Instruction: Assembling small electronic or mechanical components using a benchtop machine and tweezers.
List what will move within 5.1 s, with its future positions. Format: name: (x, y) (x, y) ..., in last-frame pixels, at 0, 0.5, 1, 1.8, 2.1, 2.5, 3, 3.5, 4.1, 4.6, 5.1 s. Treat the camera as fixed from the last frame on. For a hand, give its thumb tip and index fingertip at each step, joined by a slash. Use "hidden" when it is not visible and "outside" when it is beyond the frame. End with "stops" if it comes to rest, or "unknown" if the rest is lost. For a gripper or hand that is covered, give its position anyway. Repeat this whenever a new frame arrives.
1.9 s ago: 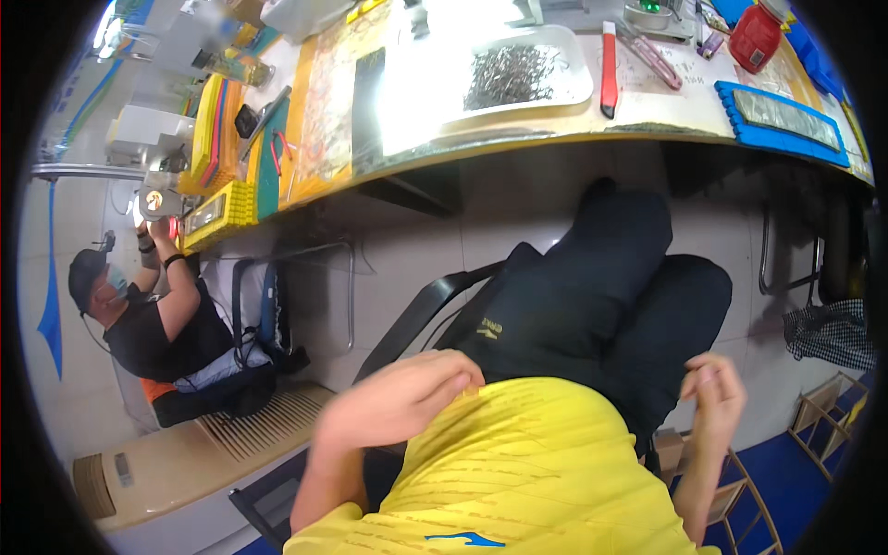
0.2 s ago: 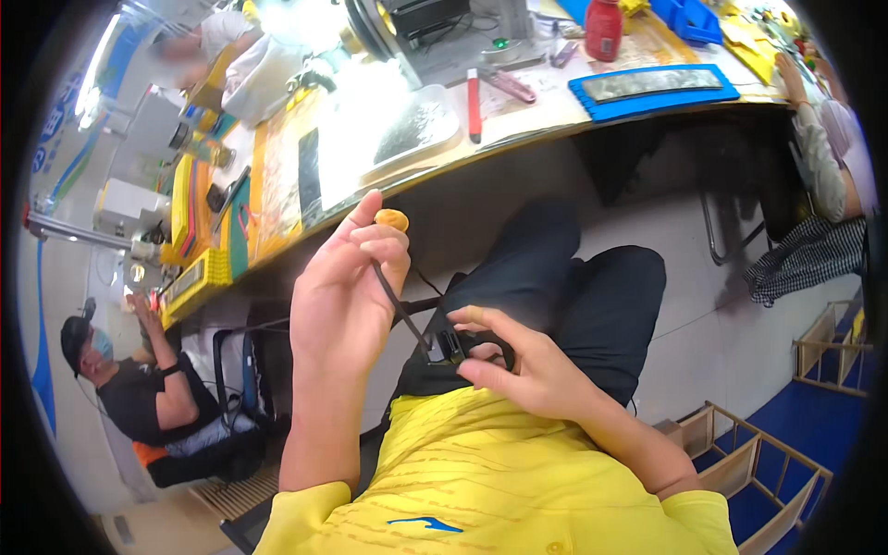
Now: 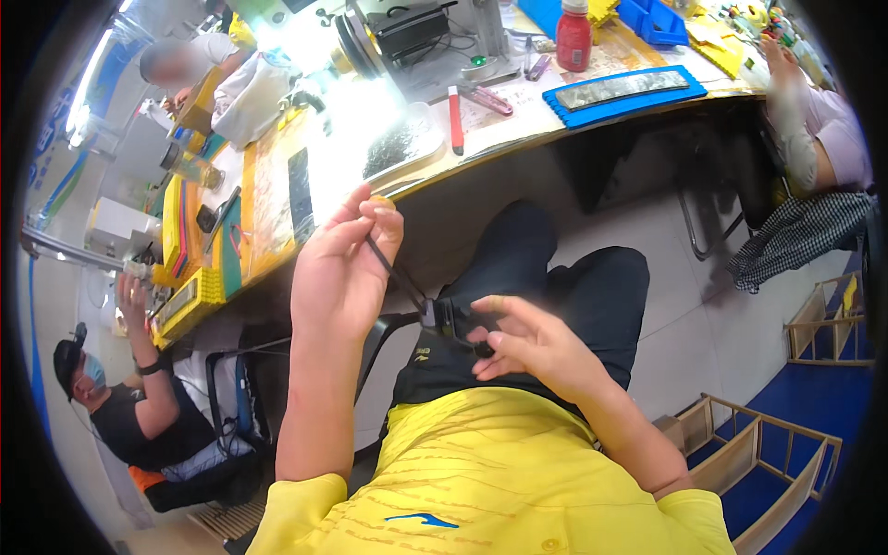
black wrist camera with strap and cable: (444, 318) (465, 290) (444, 285) (435, 282) (437, 292) (421, 307) (432, 332) (432, 349) (435, 367) (429, 363) (445, 319)
left hand: (367, 223)/(369, 185) (401, 315)/(422, 296) (428, 310)/(446, 280) (421, 257)/(441, 229) (418, 257)/(426, 220) (407, 240)/(422, 193) (520, 224)/(515, 162) (563, 140)/(581, 116) (568, 264)/(570, 258) (578, 163)/(606, 158) (518, 130)/(536, 136)
right hand: (493, 338)/(473, 316) (478, 295)/(480, 256) (439, 285)/(437, 250) (433, 303)/(451, 249) (441, 313)/(440, 292) (426, 321)/(423, 300) (444, 348)/(440, 330) (447, 367)/(440, 347) (436, 329)/(426, 330) (438, 379)/(427, 344) (432, 332)/(452, 298)

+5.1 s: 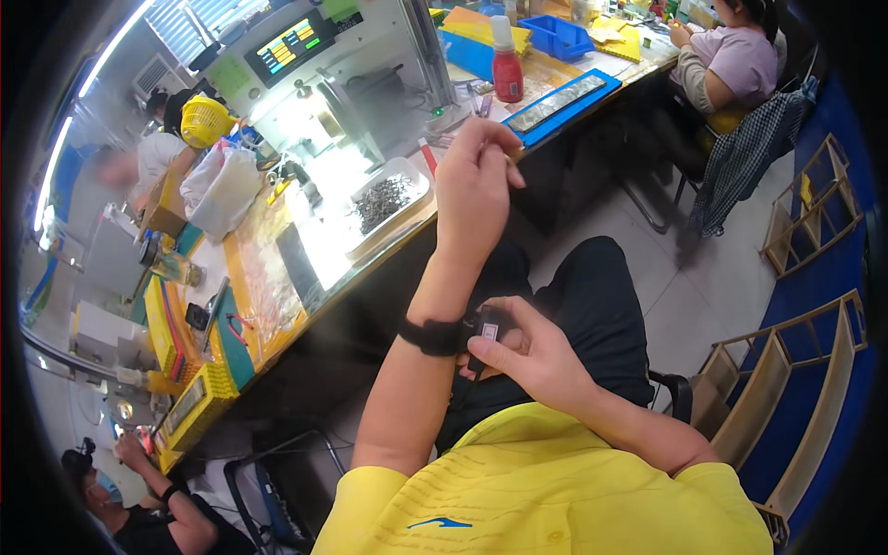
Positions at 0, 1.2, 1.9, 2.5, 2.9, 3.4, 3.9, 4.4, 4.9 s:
black wrist camera with strap and cable: hidden hidden (590, 333) (692, 254) (761, 235) (712, 249) (618, 274) (593, 268) (584, 215)
left hand: (500, 148)/(516, 149) (515, 237)/(516, 242) (525, 288)/(524, 296) (547, 263)/(546, 271) (618, 247)/(620, 255) (627, 239)/(634, 244) (580, 203)/(636, 224) (581, 236)/(591, 228) (538, 231)/(542, 209)
right hand: (478, 342)/(479, 313) (711, 260)/(696, 266) (609, 346)/(611, 357) (699, 286)/(692, 292) (816, 211)/(803, 206) (852, 181)/(839, 188) (707, 194)/(684, 195) (619, 299)/(611, 282) (649, 229)/(606, 197)

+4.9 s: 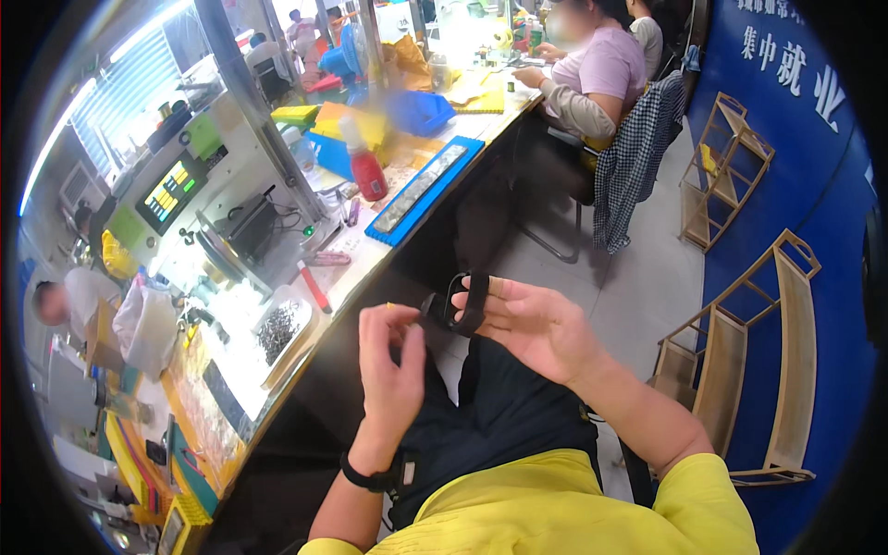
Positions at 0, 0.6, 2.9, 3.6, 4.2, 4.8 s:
black wrist camera with strap and cable: (451, 308) (451, 326) hidden (683, 359) (621, 433) (586, 440)
left hand: (417, 331)/(414, 310) (461, 342)/(447, 326) unknown
right hand: (519, 301)/(471, 281) (483, 306)/(457, 272) (674, 327)/(663, 333) (671, 381)/(684, 342) (629, 426)/(620, 420) (596, 446)/(586, 441)

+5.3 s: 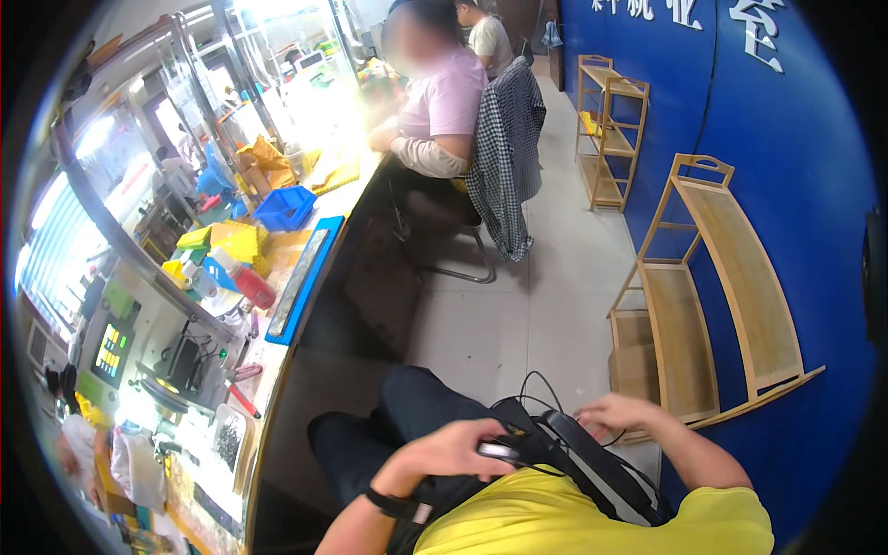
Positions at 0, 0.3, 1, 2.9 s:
black wrist camera with strap and cable: (502, 450) (216, 289) (204, 293) (232, 439)
left hand: (507, 468)/(504, 439) (170, 346)/(201, 282) (182, 338)/(203, 300) (261, 488)/(221, 394)
right hand: (584, 418)/(577, 417) (480, 436)/(467, 383) (654, 117)/(653, 114) (701, 127)/(598, 71)

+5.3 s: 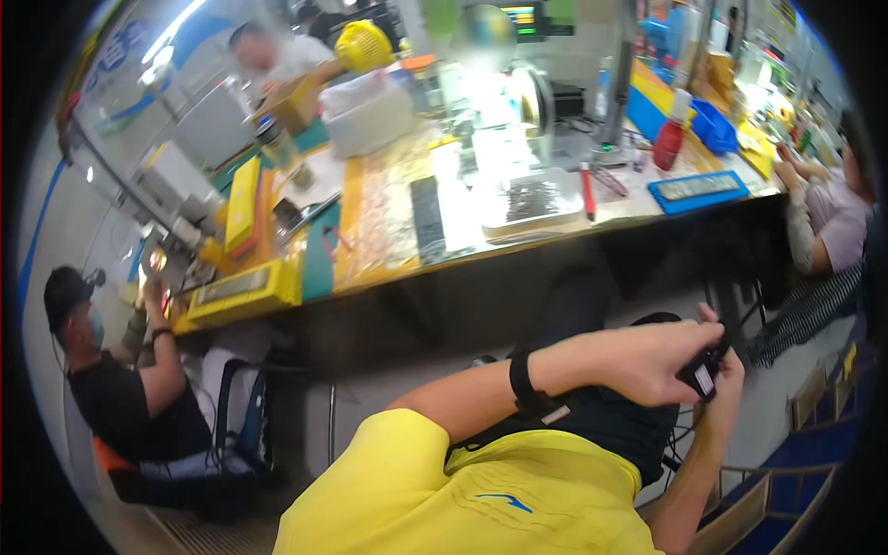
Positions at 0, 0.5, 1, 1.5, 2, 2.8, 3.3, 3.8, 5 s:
black wrist camera with strap and cable: (703, 372) (730, 368) (736, 373) (744, 380) (778, 404) (754, 364) (713, 395) (723, 440) (727, 380)
left hand: (687, 396)/(724, 333) (317, 186)/(312, 180) (304, 191)/(301, 182) (607, 69)/(608, 29) (808, 211)/(812, 199) (744, 349)/(774, 335) (698, 390)/(702, 387) (706, 426)/(713, 420) (711, 383)/(716, 382)
right hand: (712, 344)/(707, 313) (753, 333)/(747, 293) (763, 355)/(751, 304) (765, 351)/(758, 313) (790, 389)/(787, 351) (766, 341)/(747, 318) (767, 336)/(754, 298) (740, 257)/(771, 250) (711, 222)/(721, 224)

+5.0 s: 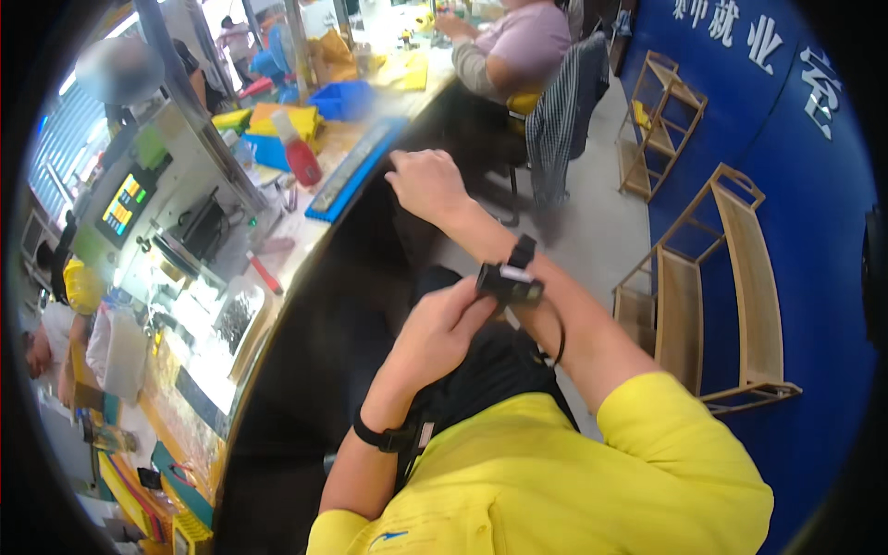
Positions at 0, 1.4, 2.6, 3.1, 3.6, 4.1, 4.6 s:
black wrist camera with strap and cable: (509, 284) (479, 304) hidden hidden hidden hidden hidden
black chair with armrests: (358, 503) (358, 503) (358, 503) (443, 445) (399, 437) (373, 440) (352, 430)
left hand: (495, 302)/(501, 295) (509, 318)/(474, 274) (342, 431)/(330, 411) (368, 466)/(359, 469) (327, 479)/(325, 480) (305, 492)/(309, 495) (271, 500)/(270, 509)
right hand: (390, 177)/(404, 169) (383, 164)/(386, 165) (523, 296)/(527, 284) (568, 349)/(569, 337) (480, 321)/(479, 302) (420, 306)/(420, 292) (357, 253)/(364, 251)

